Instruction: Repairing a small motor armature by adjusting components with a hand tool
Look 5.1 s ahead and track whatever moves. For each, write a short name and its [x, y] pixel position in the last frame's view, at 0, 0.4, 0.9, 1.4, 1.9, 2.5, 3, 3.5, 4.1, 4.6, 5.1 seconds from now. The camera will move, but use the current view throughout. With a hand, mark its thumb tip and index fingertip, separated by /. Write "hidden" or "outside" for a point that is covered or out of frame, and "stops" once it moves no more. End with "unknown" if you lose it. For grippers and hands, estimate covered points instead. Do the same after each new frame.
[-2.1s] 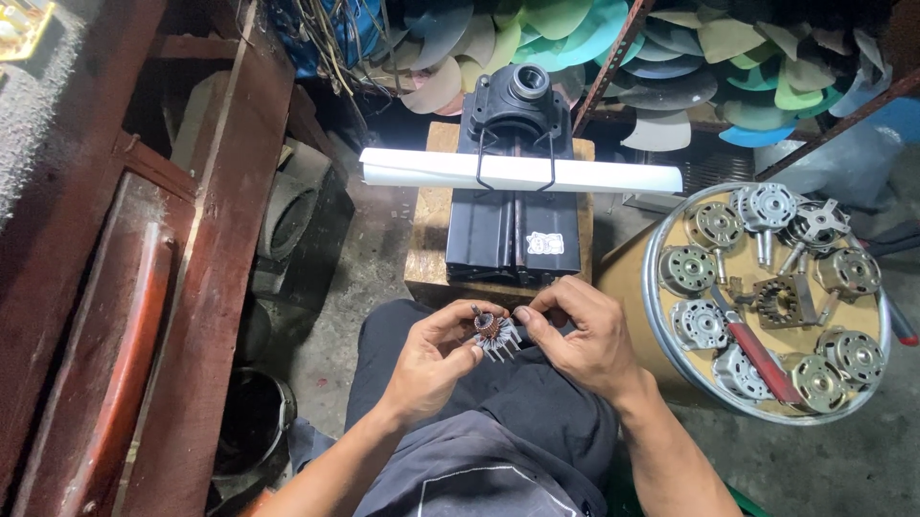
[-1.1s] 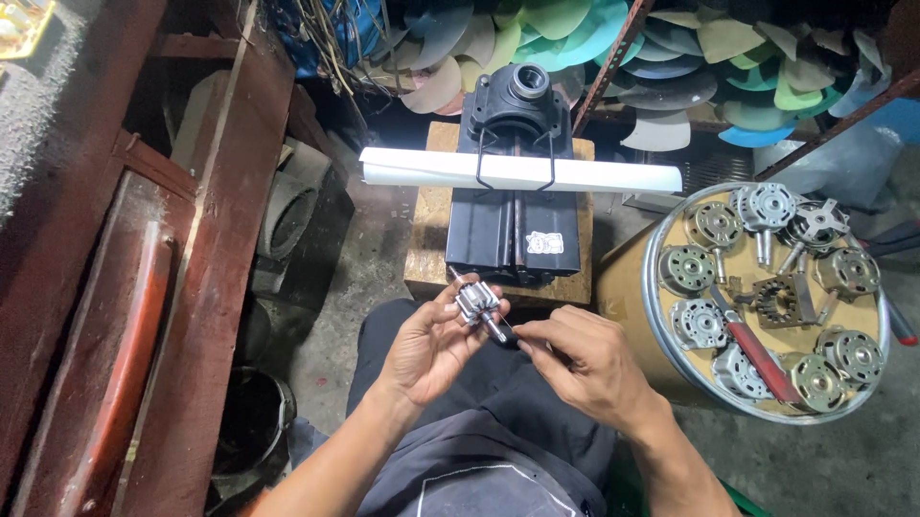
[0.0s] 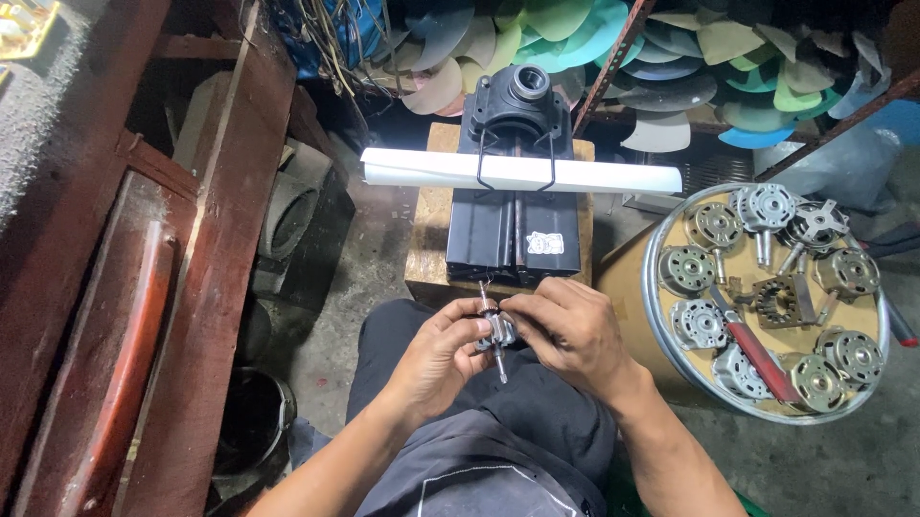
small motor armature: [496, 332] [496, 330] [496, 335] [497, 336] [479, 315] [481, 309] [487, 327] [491, 330] [493, 331] [498, 339] [499, 342]
thin metal pick tool: [503, 312] [511, 313] [515, 316] [514, 317] [509, 322] [507, 333] [498, 316] [498, 313] [506, 319] [517, 323] [515, 321]
left hand: [492, 324]/[492, 306] [493, 344]/[497, 301] [489, 352]/[500, 311] [490, 353]/[497, 311] [460, 328]/[476, 284] [466, 305]/[468, 290] [481, 317]/[482, 307] [485, 320]/[486, 309] [494, 352]/[492, 305] [481, 354]/[504, 323] [478, 359]/[506, 330]
right hand: [510, 311]/[507, 308] [515, 309]/[520, 310] [520, 311]/[524, 316] [520, 309]/[524, 317] [522, 322]/[512, 324] [521, 343]/[511, 327] [507, 316]/[503, 318] [507, 313]/[503, 311] [510, 319]/[511, 318] [521, 328]/[529, 320] [522, 322]/[528, 317]

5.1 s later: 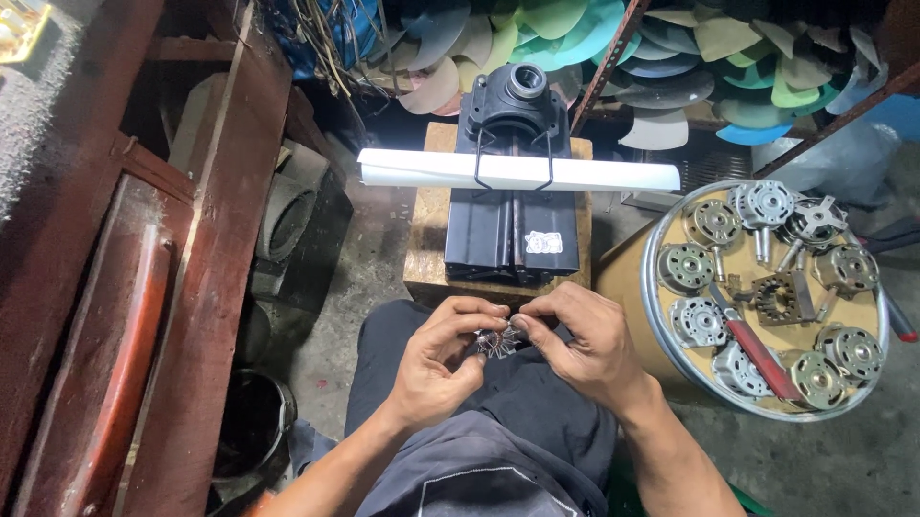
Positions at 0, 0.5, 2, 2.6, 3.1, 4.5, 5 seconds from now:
small motor armature: [497, 340] [497, 340] [476, 301] [489, 329] [495, 333] stops
left hand: [476, 357]/[504, 329] [476, 357]/[505, 330] [454, 309]/[469, 276] [481, 318]/[483, 307] [498, 336]/[496, 306] [482, 357]/[494, 320] [481, 356]/[493, 318]
right hand: [520, 320]/[526, 315] [518, 315]/[527, 314] [527, 340]/[517, 337] [505, 317]/[503, 319] [504, 311]/[504, 310] [519, 316]/[527, 325] [519, 314]/[526, 325]

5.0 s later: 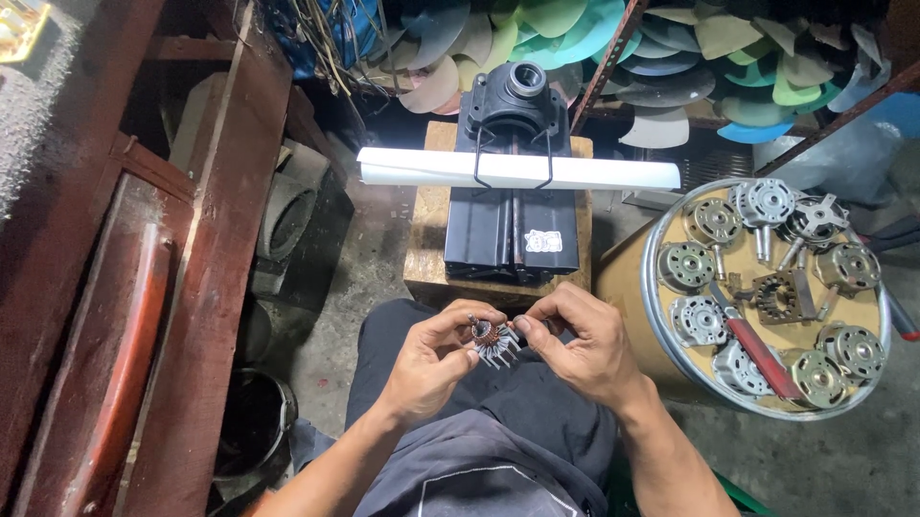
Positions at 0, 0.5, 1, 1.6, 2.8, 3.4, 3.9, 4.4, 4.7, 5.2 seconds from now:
small motor armature: [493, 340] [492, 340] [478, 322] [480, 304] [494, 329] [493, 335] [491, 342] [491, 342] [488, 339] [480, 301]
left hand: [482, 356]/[494, 318] [483, 359]/[496, 320] [455, 337]/[476, 289] [460, 307]/[477, 283] [490, 320]/[493, 309] [493, 350]/[495, 303] [482, 359]/[497, 311] [480, 362]/[495, 313] [477, 358]/[494, 307] [462, 310]/[478, 282]
right hand: [520, 315]/[526, 326] [519, 316]/[526, 327] [516, 324]/[511, 331] [520, 346]/[514, 335] [504, 306]/[505, 305] [509, 312]/[516, 312] [523, 323]/[541, 326] [526, 323]/[547, 331] [524, 322]/[546, 334] [526, 335]/[521, 330]

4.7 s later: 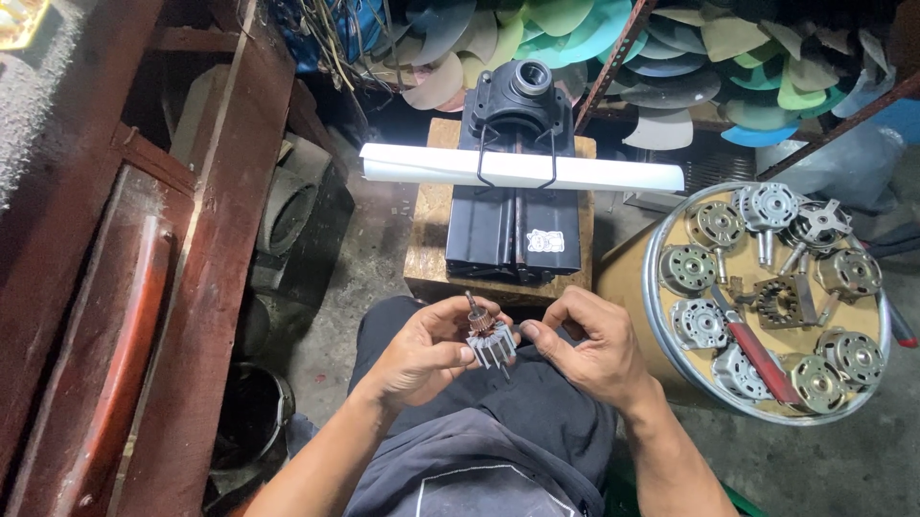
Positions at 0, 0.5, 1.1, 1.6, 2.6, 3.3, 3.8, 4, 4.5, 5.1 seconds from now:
small motor armature: [490, 339] [482, 301] [493, 329] [495, 333] [506, 345] [476, 385] [486, 353] stops
thin metal pick tool: [517, 327] [513, 324] [501, 327] [502, 322] [520, 329] [489, 364] [507, 337] stops
left hand: [478, 357]/[496, 307] [464, 309]/[480, 282] [488, 319]/[491, 312] [492, 323]/[495, 316] [503, 363]/[512, 312] [466, 404]/[465, 353] [473, 375]/[491, 330] [471, 375]/[489, 329] [469, 376]/[493, 330] [470, 373]/[482, 326]
right hand: [526, 323]/[547, 334] [528, 335]/[523, 330] [509, 329]/[505, 328] [507, 321]/[505, 319] [526, 328]/[525, 329] [493, 364]/[510, 365] [516, 337]/[531, 347] stops

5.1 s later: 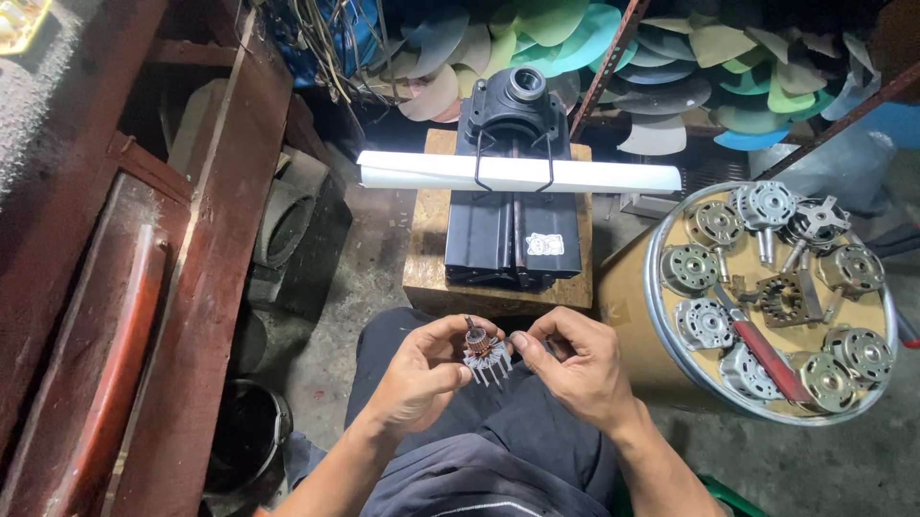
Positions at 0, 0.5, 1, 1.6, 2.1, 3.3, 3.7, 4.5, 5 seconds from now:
small motor armature: [484, 355] [464, 313] [481, 322] [487, 337] [488, 337] [493, 345] [494, 352] [482, 343] [475, 314]
thin metal pick tool: [510, 339] [509, 342] [498, 340] [491, 322] [493, 321] [509, 332] [516, 335] [510, 340] [507, 341]
left hand: [474, 376]/[485, 328] [450, 331]/[464, 289] [470, 324]/[470, 302] [485, 331]/[485, 316] [488, 331]/[487, 316] [490, 367]/[494, 319] [490, 374]/[497, 329] [465, 359]/[481, 308] [460, 331]/[473, 294]
right hand: [519, 338]/[531, 352] [522, 357]/[514, 342] [511, 358]/[503, 341] [501, 325]/[496, 326] [503, 325]/[500, 325] [515, 328]/[524, 333] [521, 329]/[534, 335] [520, 338]/[523, 347] [524, 363]/[520, 353]

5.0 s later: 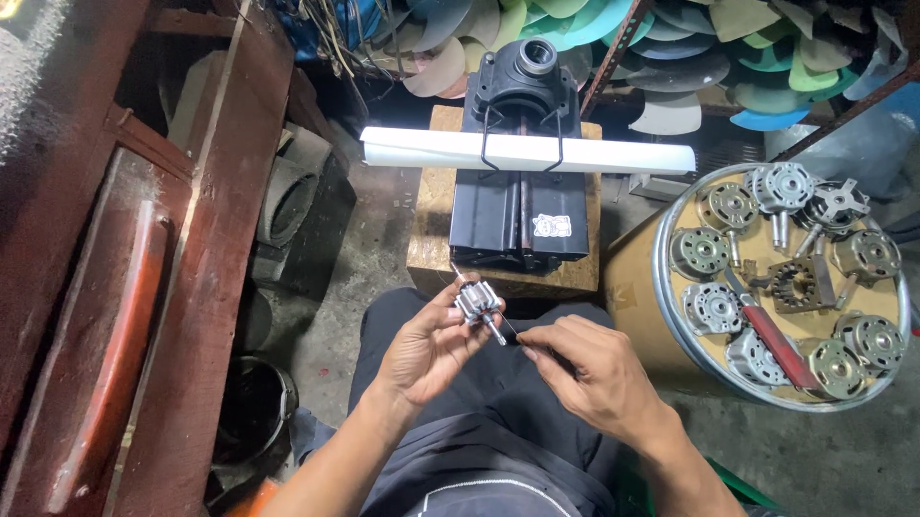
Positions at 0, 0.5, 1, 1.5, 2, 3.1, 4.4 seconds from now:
small motor armature: [477, 302] [491, 325] [495, 329] [495, 330] [494, 336] [473, 303] [493, 336]
thin metal pick tool: [510, 329] [503, 322] [503, 311] [513, 315] [517, 319] [512, 333] [505, 314]
left hand: [462, 319]/[475, 281] [489, 320]/[490, 304] [497, 330]/[496, 308] [489, 353]/[494, 304] [485, 360]/[492, 314] [459, 319]/[472, 280] [502, 350]/[498, 311]
right hand: [528, 352]/[524, 341] [514, 326]/[506, 326] [509, 316]/[508, 312] [520, 314]/[523, 316] [527, 312]/[531, 319] [526, 354]/[522, 340] [510, 315]/[510, 311]

